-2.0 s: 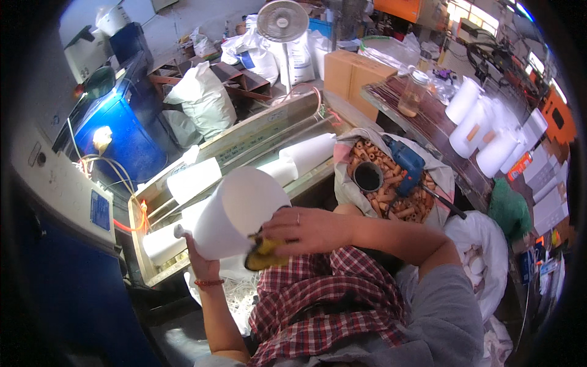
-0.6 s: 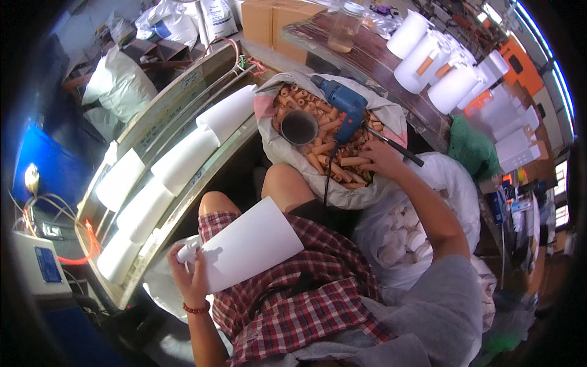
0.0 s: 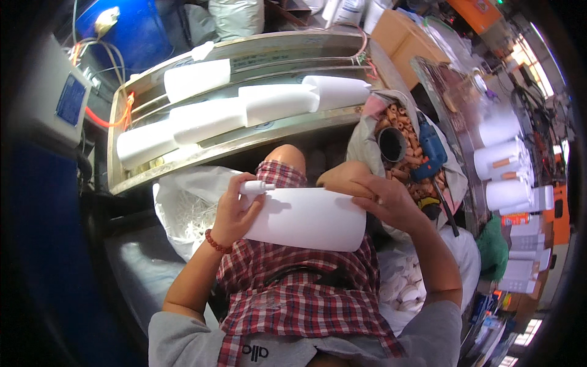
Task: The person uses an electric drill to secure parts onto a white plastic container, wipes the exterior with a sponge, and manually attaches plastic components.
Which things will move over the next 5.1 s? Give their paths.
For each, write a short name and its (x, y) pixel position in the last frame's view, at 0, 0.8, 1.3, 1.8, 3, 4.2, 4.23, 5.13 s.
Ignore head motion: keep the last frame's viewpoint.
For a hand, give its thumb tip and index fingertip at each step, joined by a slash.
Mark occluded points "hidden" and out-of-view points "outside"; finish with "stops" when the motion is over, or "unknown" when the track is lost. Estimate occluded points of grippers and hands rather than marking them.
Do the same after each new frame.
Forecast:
white plastic pitcher: (303, 218) (307, 224) (309, 229) (313, 233) (259, 96) (256, 111) (254, 111) (233, 120)
wooden handle grip: hidden (294, 191) (291, 199) (287, 202) hidden (239, 160) (238, 159) (227, 168)
white plastic lid: hidden hidden hidden hidden hidden (308, 125) (305, 124) (280, 125)
left hand: (260, 198)/(252, 177) (270, 204)/(261, 182) (270, 210)/(265, 189) (269, 213)/(262, 187) (228, 114)/(235, 111) (246, 149)/(255, 142) (245, 149)/(255, 142) (234, 156)/(239, 153)
right hand: (360, 201)/(359, 182) (313, 199)/(311, 186) (295, 213)/(303, 196) (279, 207)/(290, 211) (379, 282)/(389, 273) (306, 155)/(319, 100) (306, 155)/(319, 99) (301, 138)/(273, 119)

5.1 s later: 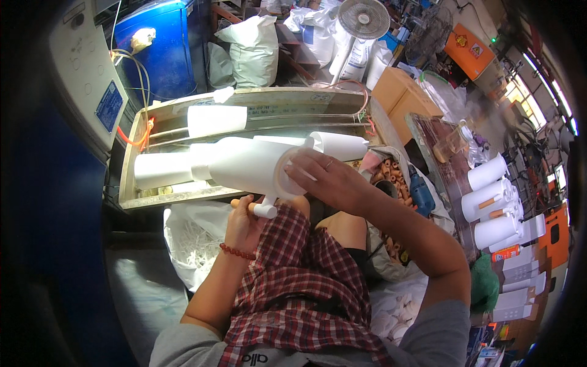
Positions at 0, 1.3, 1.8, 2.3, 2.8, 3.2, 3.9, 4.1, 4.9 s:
white plastic pitcher: (251, 165) (245, 157) (262, 165) (273, 162) (273, 161) (274, 162) (272, 157) (284, 158) (277, 161)
yellow and gray sponge cloth: (415, 250) (415, 250) (415, 250) (415, 250) (415, 250) (415, 250) (410, 249) (414, 248) (325, 211)
wooden handle grip: (241, 206) (232, 199) (250, 205) (258, 206) (258, 206) (257, 206) hidden hidden (264, 206)
white plastic lid: (293, 173) (302, 173) (300, 171) (317, 177) (319, 177) (319, 179) (286, 161) (305, 167) (317, 177)
left hand: (249, 196)/(253, 194) (242, 189)/(239, 188) (254, 194)/(256, 196) (265, 197)/(268, 196) (264, 196)/(270, 196) (264, 197)/(268, 198) (256, 188)/(261, 188) (269, 190)/(273, 191) (272, 198)/(276, 193)
right hand: (309, 186)/(290, 169) (296, 185)/(307, 170) (315, 192)/(318, 180) (314, 207)/(322, 197) (314, 211)/(318, 202) (322, 209)/(321, 204) (412, 254)/(417, 249) (421, 250)/(423, 249) (324, 214)/(322, 201)

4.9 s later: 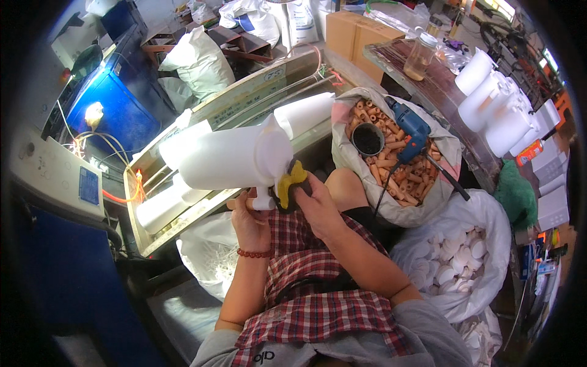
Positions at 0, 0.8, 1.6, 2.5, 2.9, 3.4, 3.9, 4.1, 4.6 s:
white plastic pitcher: (231, 158) (233, 155) (237, 159) (242, 163) (245, 165) (251, 163) (247, 163) (242, 160) (276, 223)
yellow and gray sponge cloth: (292, 185) (297, 197) (306, 197) (313, 204) (316, 204) (313, 200) (307, 199) (301, 200) (415, 187)
wooden handle grip: (238, 203) (239, 201) (244, 203) hidden hidden hidden (252, 207) (245, 209) (229, 215)
white plastic lid: (276, 154) (283, 165) (287, 171) (285, 177) (288, 177) (288, 170) (288, 168) (277, 165) (263, 287)
left hand: (241, 193)/(245, 186) (244, 192)/(246, 188) (247, 191)/(255, 180) (251, 196)/(263, 183) (252, 195)/(266, 185) (257, 193)/(272, 185) (259, 193)/(269, 191) (250, 193)/(260, 191) (244, 218)/(248, 208)
right hand: (292, 189)/(287, 176) (299, 199)/(292, 184) (310, 194)/(302, 185) (307, 211)/(307, 190) (310, 212)/(310, 189) (308, 203)/(313, 182) (307, 197)/(302, 179) (303, 214)/(302, 186) (411, 197)/(419, 182)

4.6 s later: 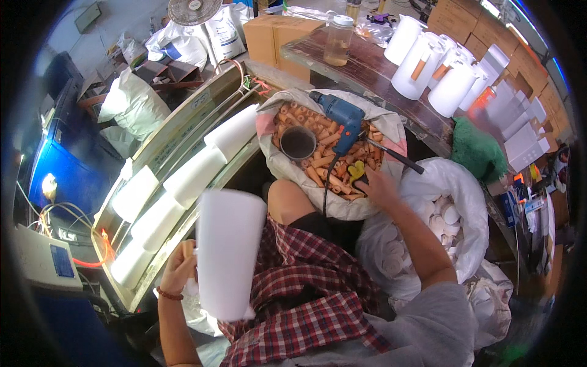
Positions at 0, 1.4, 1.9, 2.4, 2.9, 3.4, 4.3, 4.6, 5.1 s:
white plastic pitcher: (229, 252) (260, 258) (260, 258) (260, 258) (260, 258) (260, 258) (259, 272) (231, 279) (238, 284)
wooden handle grip: (186, 257) (232, 238) (232, 238) (232, 238) (232, 238) (232, 238) (225, 251) (202, 252) (213, 248)
blue electric drill: (343, 116) (349, 112) (373, 139) (322, 181) (299, 206) (297, 203) (303, 207) stops
small screw: hidden hidden hidden (211, 183) (213, 221) (217, 218) hidden hidden hidden
left hand: (195, 258)/(198, 247) (297, 149)/(300, 145) (302, 144)/(300, 138) (218, 183)/(217, 182) (210, 222)/(213, 223) (211, 218)/(216, 221) (217, 255)/(214, 256) (197, 251)/(201, 256) (207, 247)/(206, 248)
right hand: (357, 189)/(362, 170) (354, 121)/(345, 125) (382, 160)/(373, 160) (350, 196)/(339, 198) (332, 214)/(324, 217) (330, 212)/(323, 215) (338, 210)/(328, 214) (337, 208)/(326, 210) (337, 210)/(325, 207)

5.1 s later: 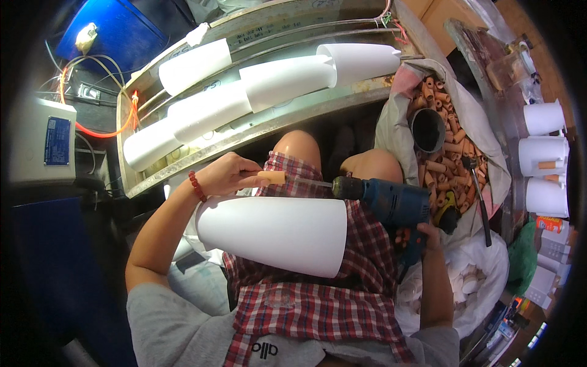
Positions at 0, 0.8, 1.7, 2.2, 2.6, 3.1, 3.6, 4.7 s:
white plastic pitcher: (273, 234) (279, 244) (306, 275) (338, 233) (318, 243) (520, 135) (523, 140) (544, 161)
wooden handle grip: (266, 178) (271, 186) (274, 234) (297, 218) (294, 208) (548, 172) (530, 148) hidden
white plastic lid: hidden hidden hidden hidden (236, 296) (555, 98) (557, 135) hidden
blue electric drill: (395, 204) (396, 203) (481, 161) (476, 141) (471, 134) stops
left hand: (266, 183)/(260, 179) (274, 196)/(263, 189) (292, 250)/(273, 232) (305, 242)/(290, 215) (229, 202)/(238, 156) (160, 173)/(166, 168) (150, 211)/(144, 215) (188, 234)/(181, 229)
right hand: (420, 227)/(406, 209) (417, 229)/(407, 213) (477, 186)/(469, 179) (463, 161)/(457, 162) (316, 233)/(315, 194) (546, 162)/(540, 160) (533, 141)/(529, 147) (485, 144)/(484, 134)

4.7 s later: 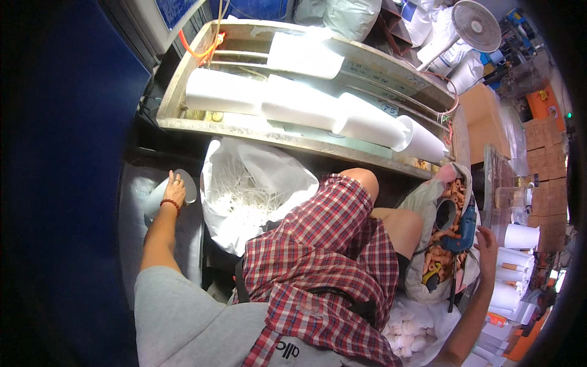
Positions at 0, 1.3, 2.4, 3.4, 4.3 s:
yellow and gray sponge cloth: (431, 279) (431, 279) (423, 278) (411, 183) (411, 198)
white plastic pitcher: (167, 196) (250, 211) (398, 88) (414, 95) (414, 95)
white plastic pitcher: (305, 55) (305, 55) (305, 55) (305, 55) (284, 55)
left hand: (184, 196)/(179, 187) (218, 185)/(234, 187) (388, 65)/(387, 72) (433, 158)/(433, 176) (311, 84)/(306, 80)
right hand: (479, 234)/(479, 229) (273, 254)/(271, 231) (419, 286)/(426, 281) (403, 181)/(402, 161) (410, 208)/(415, 194)

